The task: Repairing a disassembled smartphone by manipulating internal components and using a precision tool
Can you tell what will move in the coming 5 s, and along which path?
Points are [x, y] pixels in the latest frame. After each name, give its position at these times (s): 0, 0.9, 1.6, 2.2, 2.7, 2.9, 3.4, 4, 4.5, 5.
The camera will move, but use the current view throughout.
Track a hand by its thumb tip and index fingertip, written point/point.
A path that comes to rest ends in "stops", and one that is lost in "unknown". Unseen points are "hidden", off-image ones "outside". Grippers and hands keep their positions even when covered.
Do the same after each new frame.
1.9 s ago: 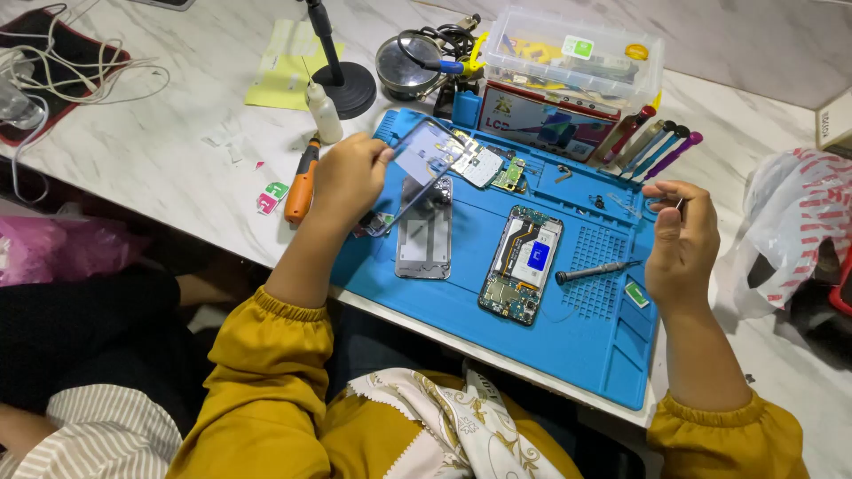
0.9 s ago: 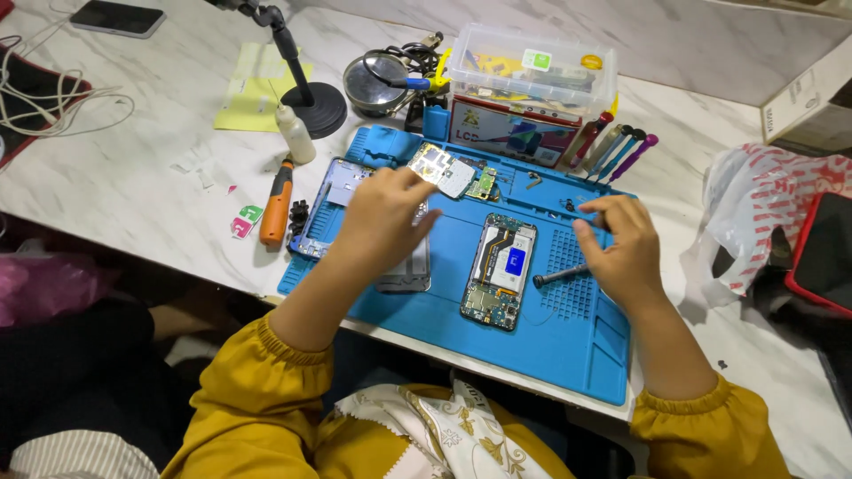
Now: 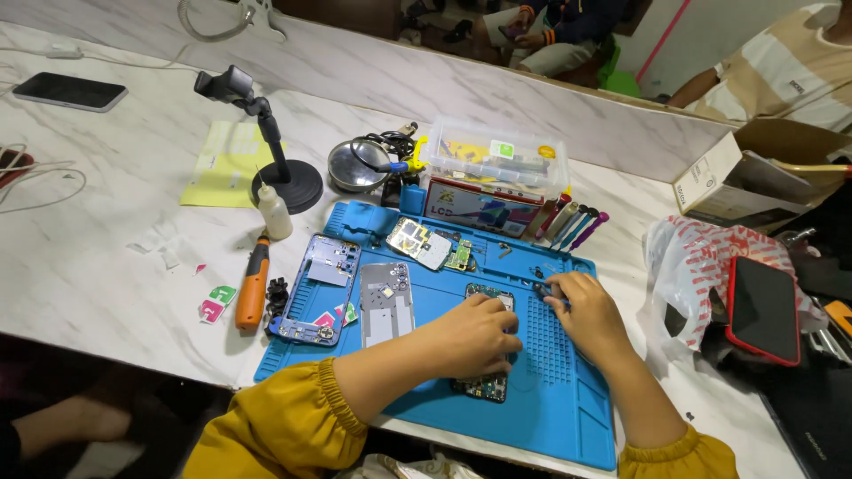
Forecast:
opened phone body with battery: [485, 343] [486, 343] [486, 344] [480, 348] [487, 339] [494, 332] [520, 309] [502, 275] [502, 284] [505, 299]
flat metal pry tool with red label: hidden [515, 362] [518, 358] [510, 358] hidden hidden hidden [569, 329] [568, 326] [587, 321]
left hand: [509, 366]/[514, 351] [498, 359]/[506, 302] [498, 332]/[494, 290] [505, 309]/[488, 290] [496, 313]/[506, 250] [503, 309]/[504, 233] [527, 314]/[521, 273] [508, 277]/[498, 247] [511, 284]/[499, 255] [517, 302]/[503, 280]
right hand: [544, 300]/[546, 284] [503, 394]/[519, 372] [511, 374]/[513, 362] [499, 404]/[506, 361] [512, 360]/[528, 335] [523, 325]/[534, 306] [535, 307]/[541, 308] [529, 341]/[531, 330] [534, 321]/[534, 321] [549, 307]/[552, 311]

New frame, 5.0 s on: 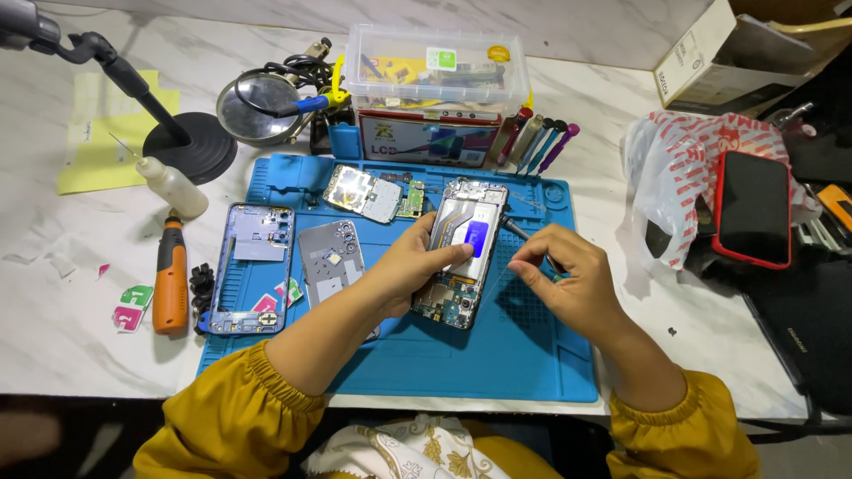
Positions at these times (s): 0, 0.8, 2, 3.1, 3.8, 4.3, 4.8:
opened phone body with battery: [459, 253] [474, 275] [468, 267] [457, 235] [465, 226] [462, 225] [503, 237]
flat metal pry tool with red label: [554, 267] [559, 262] [575, 251] hidden [558, 248] [545, 225] [538, 227]
left hand: [473, 256]/[458, 228] [486, 271]/[480, 248] [479, 266]/[473, 241] [443, 221]/[449, 201] [444, 224]/[454, 197] [443, 224]/[455, 197] [463, 248]/[480, 229]
right hand: [510, 257]/[513, 261] [517, 249]/[523, 252] [533, 227]/[538, 231] [602, 184]/[579, 193] [575, 200]/[559, 211] [540, 231]/[540, 210] [547, 240]/[552, 200]

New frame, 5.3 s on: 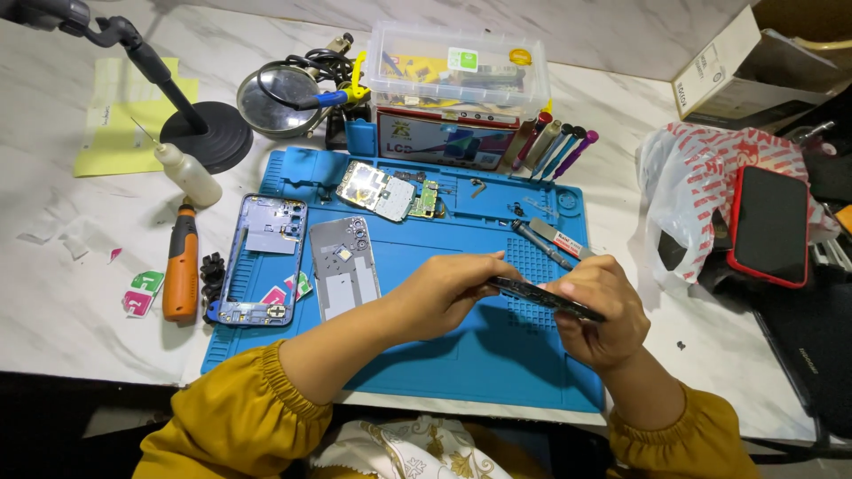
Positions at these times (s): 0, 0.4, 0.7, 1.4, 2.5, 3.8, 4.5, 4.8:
opened phone body with battery: [546, 298] [517, 286] [493, 288] [509, 245] [493, 266] [481, 277] [466, 310] [468, 311]
left hand: [502, 286]/[523, 280] [495, 282]/[522, 240] [478, 258]/[499, 235] [442, 245]/[466, 194] [440, 225]/[459, 192] [437, 219]/[456, 207] [446, 243]/[456, 244] [443, 240]/[453, 235]
right hand: [553, 316]/[559, 288] [563, 265]/[559, 244] [545, 249]/[535, 238] [585, 211]/[570, 215] [544, 242]/[539, 250] [528, 257]/[522, 268] [523, 289]/[509, 286] [556, 259]/[553, 245]

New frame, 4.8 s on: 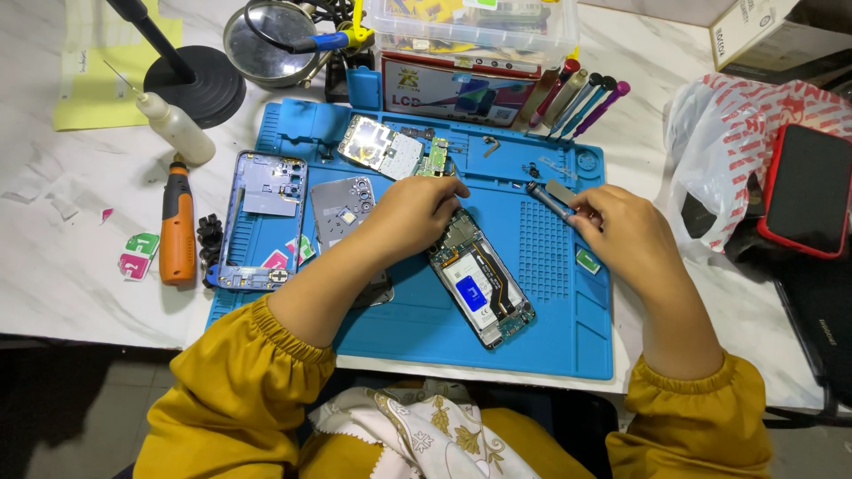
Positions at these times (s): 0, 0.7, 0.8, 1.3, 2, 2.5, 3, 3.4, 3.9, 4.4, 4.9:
flat metal pry tool with red label: [570, 200] [571, 199] [572, 199] [588, 198] [555, 313] [531, 341] [521, 344] [523, 346] [525, 341] [524, 342] [516, 342]
left hand: [453, 201]/[464, 196] [441, 202]/[454, 189] [441, 213]/[453, 210] [458, 231]/[462, 234] [472, 302]/[486, 275] [476, 303]/[492, 279] [479, 305]/[495, 281] [479, 304]/[494, 283] [480, 298]/[487, 272] [479, 287]/[480, 266] [462, 231]/[446, 241]
right hand: [573, 222]/[571, 208] [581, 211]/[582, 193] [579, 213]/[579, 193] [580, 202]/[592, 195] [576, 324]/[596, 323] [549, 371]/[570, 379] [537, 379]/[554, 389] [536, 377]/[551, 389] [540, 374]/[558, 383] stops

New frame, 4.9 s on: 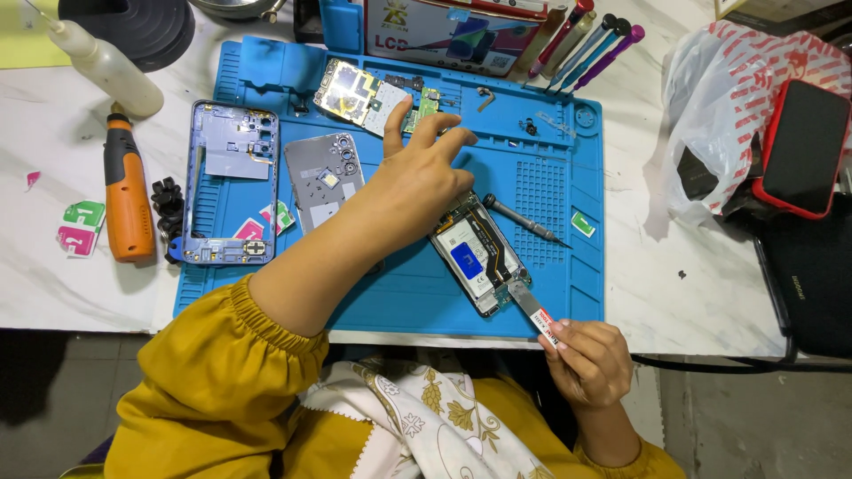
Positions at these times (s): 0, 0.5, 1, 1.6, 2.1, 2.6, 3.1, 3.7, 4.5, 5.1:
flat metal pry tool with red label: [537, 314] [596, 268] [483, 145] [486, 146] [481, 149] [484, 169] [479, 143] [485, 162] [584, 150] [572, 193]
left hand: [465, 193]/[448, 203] [455, 191]/[459, 175] [446, 255]/[463, 153] [444, 254]/[486, 118] [450, 256]/[487, 120] [462, 247]/[497, 126] [445, 252]/[450, 145] [442, 249]/[443, 150] [467, 208]/[457, 224] [474, 240]/[469, 221]
right hand: [540, 337]/[561, 348] [632, 263]/[713, 220] [472, 133]/[489, 84] [483, 128]/[495, 85] [478, 133]/[487, 94] [493, 162]/[513, 125] [471, 130]/[481, 82] [474, 146]/[468, 102] [590, 134]/[597, 72] [561, 189]/[581, 133]

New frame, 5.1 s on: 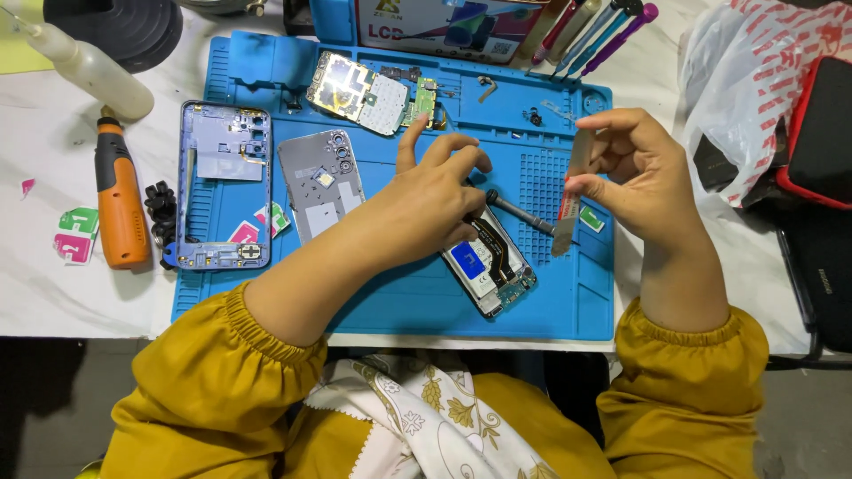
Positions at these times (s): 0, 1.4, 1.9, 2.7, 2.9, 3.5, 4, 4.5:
flat metal pry tool with red label: [572, 190] [575, 274] [528, 322] [525, 331] [526, 324] [525, 320] [528, 318] [542, 329]
left hand: [471, 240]/[465, 221] [484, 273]/[487, 249] [492, 269]/[494, 253] [487, 271]/[496, 253] [490, 271]/[502, 248] [491, 271]/[504, 249] [500, 278]/[518, 268] [495, 276]/[511, 269]
right hand: [560, 187]/[581, 126] [573, 295]/[612, 281] [523, 356]/[545, 374] [513, 356]/[528, 365] [517, 356]/[531, 367] [521, 349]/[532, 362] [524, 348]/[533, 361] [545, 357]/[551, 371]

